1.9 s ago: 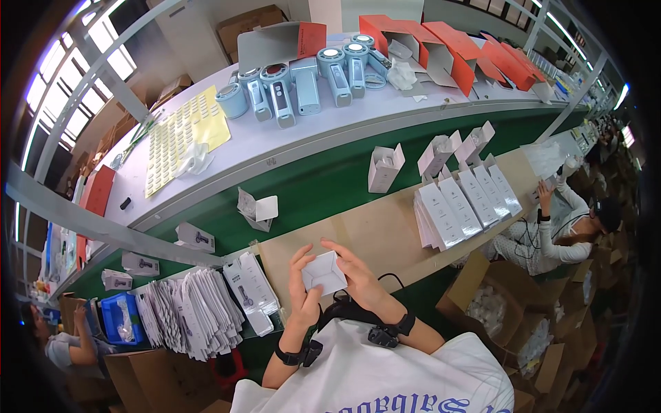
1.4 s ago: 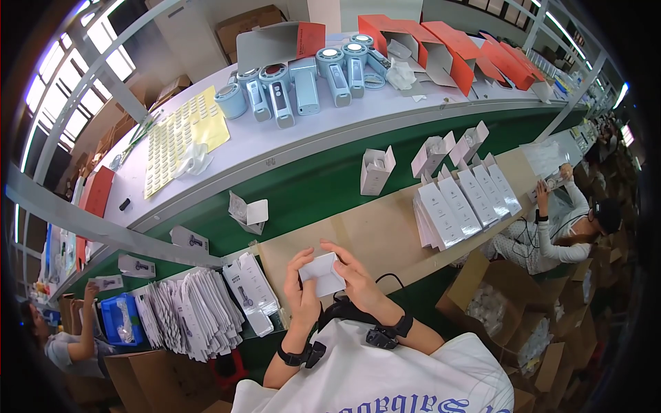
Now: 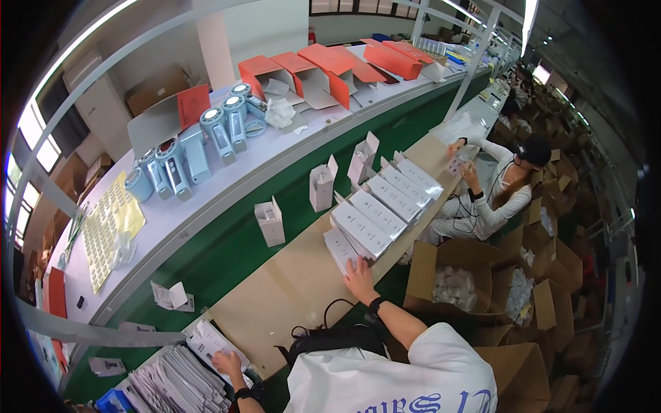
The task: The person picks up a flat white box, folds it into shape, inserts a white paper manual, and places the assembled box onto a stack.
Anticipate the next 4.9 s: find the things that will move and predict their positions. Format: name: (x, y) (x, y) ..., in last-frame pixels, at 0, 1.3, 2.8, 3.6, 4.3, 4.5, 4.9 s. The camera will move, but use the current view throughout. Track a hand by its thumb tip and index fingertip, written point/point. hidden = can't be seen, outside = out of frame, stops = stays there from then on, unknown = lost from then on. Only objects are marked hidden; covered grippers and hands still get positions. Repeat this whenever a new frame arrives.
white product box: (342, 250) (381, 218) stops
white product box: (218, 348) (208, 348) (224, 354) (220, 380) (234, 378) (238, 365) (249, 335)
left hand: (232, 354)/(218, 354) (242, 347)/(212, 355) (278, 343)/(243, 340) (255, 354)/(231, 339) (255, 352)/(252, 343) (260, 341)/(253, 336) (262, 325)/(251, 316)
right hand: (346, 277)/(348, 262) (357, 245)/(360, 234) (273, 325)/(264, 301) (263, 345)/(255, 319) (274, 338)/(263, 323) (268, 334)/(260, 317) (268, 319)/(261, 304)

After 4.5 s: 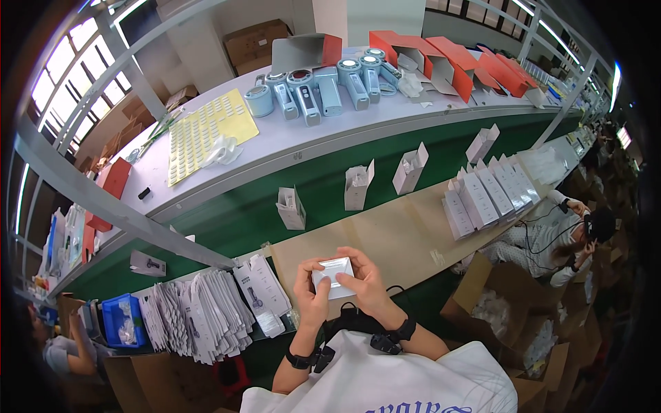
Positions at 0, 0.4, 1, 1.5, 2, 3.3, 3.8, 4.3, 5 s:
white product box: (334, 278) (357, 249) (376, 229) (376, 226) (382, 240) (465, 194) stops
white product box: (262, 289) (262, 289) (262, 289) (262, 289) (262, 289) (260, 286) (295, 263) (346, 258) (339, 241)
left hand: (327, 279)/(323, 271) (335, 264)/(328, 252) (355, 269)/(354, 249) (355, 270)/(352, 249) (370, 290)/(357, 251) (276, 291)/(245, 294) (311, 294)/(283, 275) (361, 296)/(350, 247) (346, 271)/(310, 241)
right hand: (339, 274)/(337, 255) (343, 260)/(340, 244) (361, 243)/(346, 256) (362, 244)/(353, 251) (362, 250)/(357, 251) (450, 229)/(452, 218) (434, 224)/(442, 213) (374, 264)/(360, 254) (382, 242)/(360, 230)

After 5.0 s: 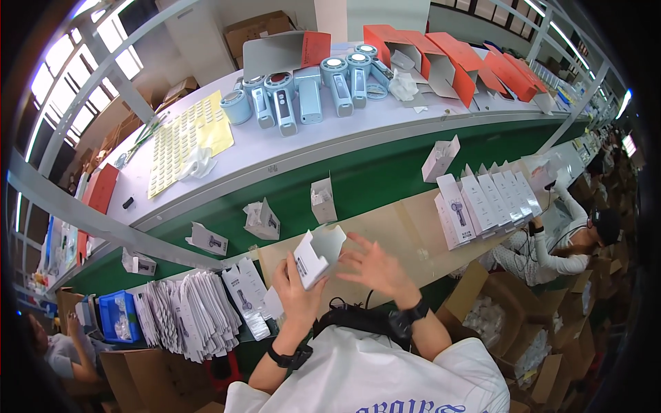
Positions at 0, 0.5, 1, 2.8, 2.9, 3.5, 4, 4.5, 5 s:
white product box: (316, 258) (336, 263) (331, 266) (335, 271) (336, 272) (333, 276) (330, 278) (335, 277) (346, 282)
left hand: (326, 285)/(288, 255) (323, 276)/(307, 256) (319, 276)/(306, 257) (332, 288)/(320, 252) (335, 290)/(321, 252) (340, 299)/(318, 248) (348, 302)/(318, 262) (343, 300)/(325, 266) (353, 316)/(334, 285)
right hand: (361, 261)/(341, 245) (341, 271)/(346, 241) (342, 268)/(337, 240) (335, 270)/(336, 249) (335, 270)/(337, 248) (338, 269)/(332, 253) (333, 271)/(327, 252) (337, 273)/(327, 252) (341, 267)/(333, 271)

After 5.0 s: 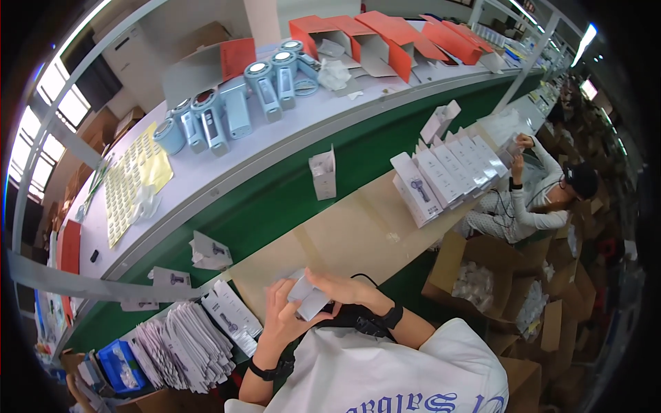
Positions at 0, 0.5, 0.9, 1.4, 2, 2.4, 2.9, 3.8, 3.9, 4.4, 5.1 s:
white product box: (308, 294) (412, 196) (418, 187) (399, 194) (360, 217) (384, 216) stops
white product box: (231, 314) (231, 314) (225, 310) (230, 312) (249, 294) (254, 295) (269, 300) (279, 280) (283, 277) (279, 286) (285, 298)
left hand: (332, 319)/(303, 295) (238, 306)/(215, 308) (252, 309)/(232, 316) (264, 306)/(232, 311) (286, 313)/(250, 294) (294, 317)/(256, 287) (314, 321)/(286, 276) (299, 292)/(271, 272) (295, 290)/(271, 269) (287, 289)/(278, 269) (286, 288)/(281, 274)
right hand: (308, 273)/(303, 277) (415, 229)/(423, 207) (432, 214)/(442, 198) (399, 221)/(408, 204) (350, 238)/(348, 219) (358, 233)/(360, 219) (323, 289)/(303, 277) (305, 277)/(301, 242) (307, 272)/(303, 242) (306, 269)/(297, 244) (302, 280)/(297, 260)

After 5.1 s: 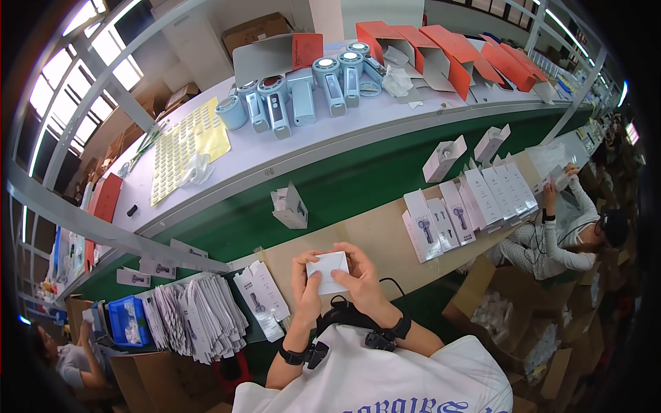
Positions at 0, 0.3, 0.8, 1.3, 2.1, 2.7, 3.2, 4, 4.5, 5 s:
white product box: (327, 273) (331, 274) (338, 280) (337, 282) (338, 280) (340, 278) (337, 279) (337, 279) (352, 257) (459, 208)
left hand: (318, 276)/(316, 262) (322, 276)/(319, 261) (349, 302)/(325, 254) (352, 305)/(329, 278) (352, 301)/(330, 282) (352, 298)/(331, 284) (348, 296)/(326, 285) (352, 302)/(324, 260) (350, 300)/(321, 265) (280, 290)/(248, 295)
right hand: (335, 271)/(334, 251) (335, 271)/(335, 252) (345, 262)/(338, 250) (349, 262)/(333, 255) (348, 262)/(336, 255) (348, 263)/(338, 254) (345, 266)/(335, 259) (342, 268)/(336, 252) (365, 267)/(366, 247) (458, 244)/(468, 230)

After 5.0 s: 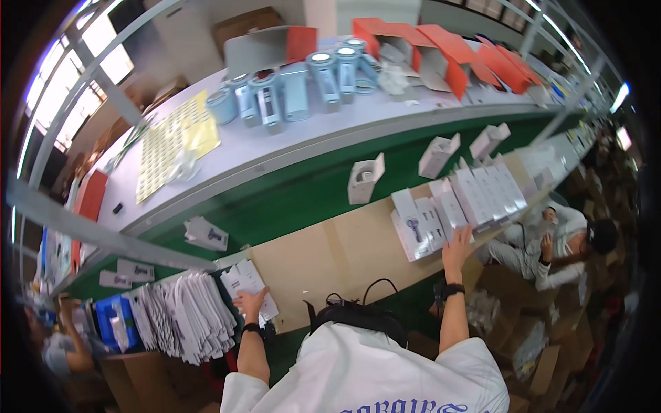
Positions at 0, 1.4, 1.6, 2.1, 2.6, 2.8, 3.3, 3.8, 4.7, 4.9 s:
white product box: (250, 289) (299, 285) (296, 291) (288, 257) (314, 264) (315, 264) (311, 274) (313, 276) (318, 281) (340, 257)
left hand: (267, 289)/(235, 294) (318, 315)/(291, 270) (320, 320)/(292, 270) (305, 288)/(273, 266) (313, 279)/(290, 257) (311, 277)/(290, 255) (299, 279)/(301, 263) (308, 278)/(302, 263) (340, 304)/(316, 275) (325, 294)/(290, 262)
right hand: (447, 243)/(457, 229) (339, 272)/(327, 265) (337, 280)/(321, 273) (326, 263)/(316, 248) (328, 266)/(321, 240) (327, 260)/(323, 239) (323, 267)/(317, 248) (316, 273)/(314, 253) (334, 261)/(324, 259) (361, 263)/(359, 247)

